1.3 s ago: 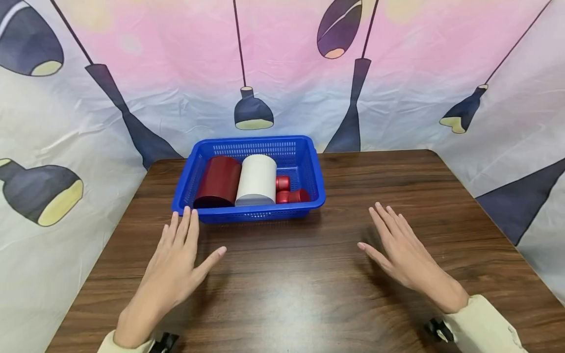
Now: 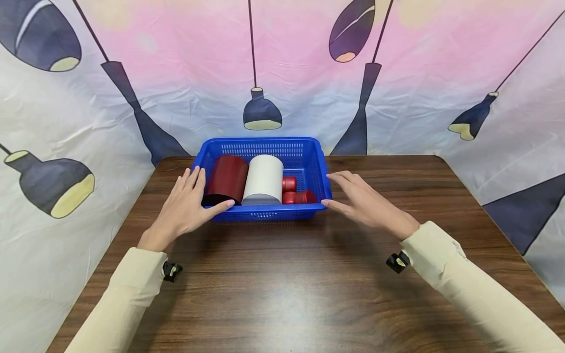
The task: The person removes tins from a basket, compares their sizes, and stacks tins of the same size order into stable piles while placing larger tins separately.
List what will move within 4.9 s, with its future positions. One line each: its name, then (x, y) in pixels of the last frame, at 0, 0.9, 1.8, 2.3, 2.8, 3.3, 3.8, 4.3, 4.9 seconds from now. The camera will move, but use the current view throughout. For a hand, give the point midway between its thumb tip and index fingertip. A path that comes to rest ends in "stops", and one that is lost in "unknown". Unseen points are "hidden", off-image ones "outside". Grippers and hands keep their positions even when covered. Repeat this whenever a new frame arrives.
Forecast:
small red tin: (306, 197) (306, 197) (304, 196) (304, 195) (305, 185) (308, 176) (318, 170) (338, 170) (349, 189)
right hand: (318, 189) (302, 195) (298, 196) (298, 195) (299, 187) (301, 179) (309, 171) (328, 170) (341, 188)

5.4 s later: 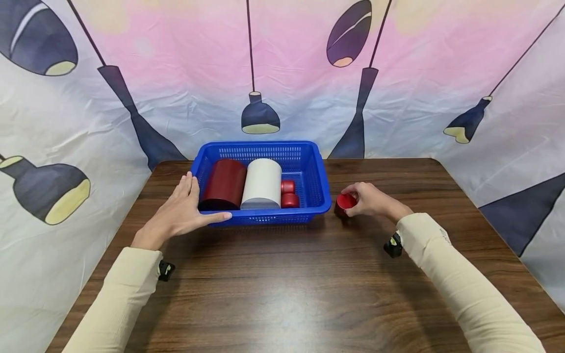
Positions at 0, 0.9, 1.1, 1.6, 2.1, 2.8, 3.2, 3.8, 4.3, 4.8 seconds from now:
right hand: (338, 203) (339, 203) (339, 195) (325, 180) (299, 181) (285, 192) (282, 195) (281, 199) (279, 202) (281, 197)

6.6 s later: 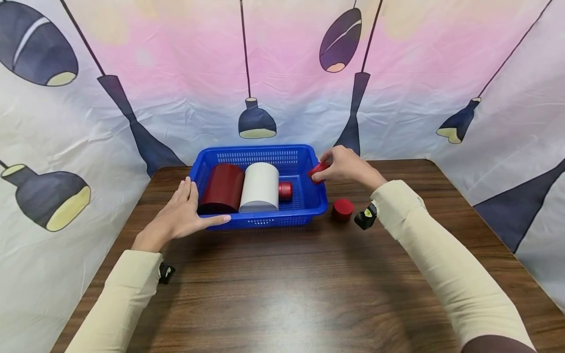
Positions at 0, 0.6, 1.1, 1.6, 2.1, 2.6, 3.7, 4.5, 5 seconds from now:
small red tin: (320, 173) (338, 176) (344, 186) (346, 199) stops
right hand: (310, 171) (332, 174) (340, 187) (342, 198) (341, 200) (342, 200) (309, 183) (283, 193) (281, 195)

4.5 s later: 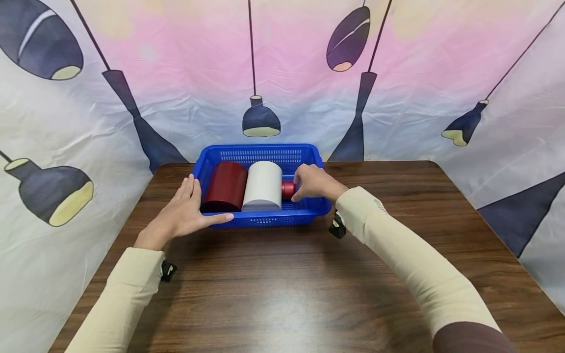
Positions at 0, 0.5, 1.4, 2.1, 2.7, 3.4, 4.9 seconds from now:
small red tin: (289, 190) (288, 190) (286, 189) (285, 188) (288, 185) (294, 177) (328, 165)
right hand: (286, 193) (284, 195) (280, 194) (281, 190) (281, 189) (285, 181) (321, 170)

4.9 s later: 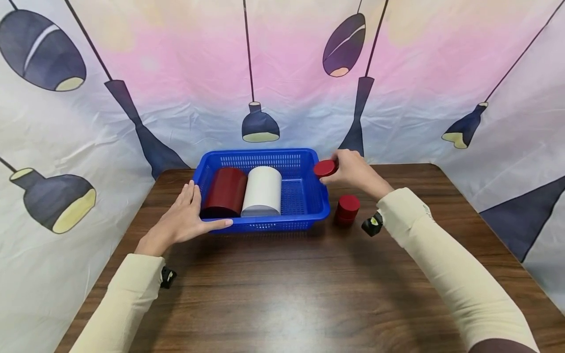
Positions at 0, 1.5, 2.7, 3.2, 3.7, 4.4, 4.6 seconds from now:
small red tin: (326, 170) (351, 195) stops
right hand: (318, 175) (347, 196) (347, 196) (344, 188) (334, 181) (289, 189) (278, 189)

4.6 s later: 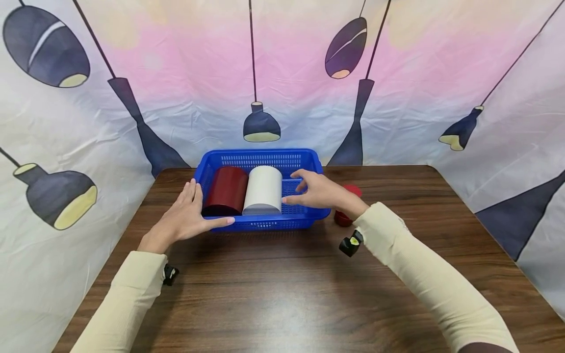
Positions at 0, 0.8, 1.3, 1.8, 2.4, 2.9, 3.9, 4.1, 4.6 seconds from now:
large white tin: (263, 190) (263, 190) (262, 190) (263, 190) (264, 189) (265, 189) (268, 188) (271, 187) (276, 179)
right hand: (279, 188) (258, 186) (252, 186) (251, 184) (254, 183) (257, 182) (259, 181) (262, 179) (269, 167)

